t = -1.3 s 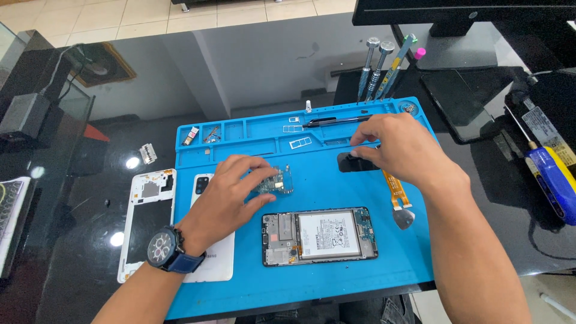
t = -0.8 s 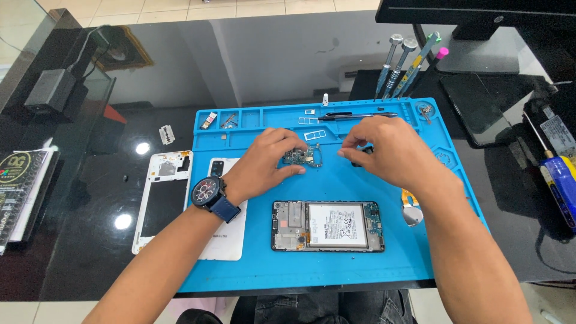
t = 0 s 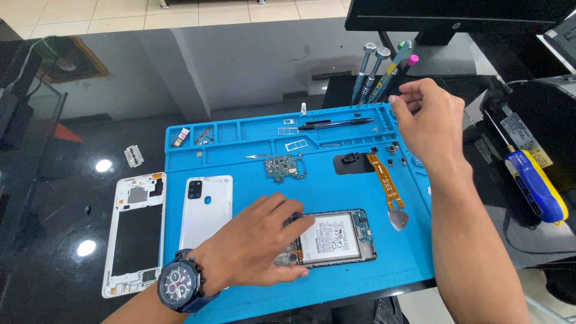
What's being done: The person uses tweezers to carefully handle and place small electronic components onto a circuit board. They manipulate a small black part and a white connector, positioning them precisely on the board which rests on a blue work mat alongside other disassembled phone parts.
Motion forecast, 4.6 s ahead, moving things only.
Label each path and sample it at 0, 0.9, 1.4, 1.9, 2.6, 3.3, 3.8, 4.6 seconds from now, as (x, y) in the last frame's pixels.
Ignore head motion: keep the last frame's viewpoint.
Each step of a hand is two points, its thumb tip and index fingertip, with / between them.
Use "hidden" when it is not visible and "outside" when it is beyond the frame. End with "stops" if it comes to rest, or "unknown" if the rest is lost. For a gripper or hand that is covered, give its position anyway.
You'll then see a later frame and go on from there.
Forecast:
metal tweezers with yellow label: (390, 71) (373, 61) (373, 51) (382, 58) stops
thin antenna cable: hidden hidden hidden hidden hidden (312, 201) (321, 202) (332, 209)
left hand: (306, 274)/(311, 222) (301, 286)/(307, 222) (301, 282)/(310, 221) (274, 240)/(280, 217) (293, 213)/(291, 209) (295, 206)/(292, 204) (298, 211)/(294, 206) (327, 277)/(321, 211)
right hand: (391, 98)/(399, 92) (364, 88)/(379, 66) (364, 86)/(373, 70) (370, 87)/(381, 80) (314, 208)/(309, 200) (330, 206)/(332, 210) (347, 204)/(347, 204) (355, 207)/(352, 214)

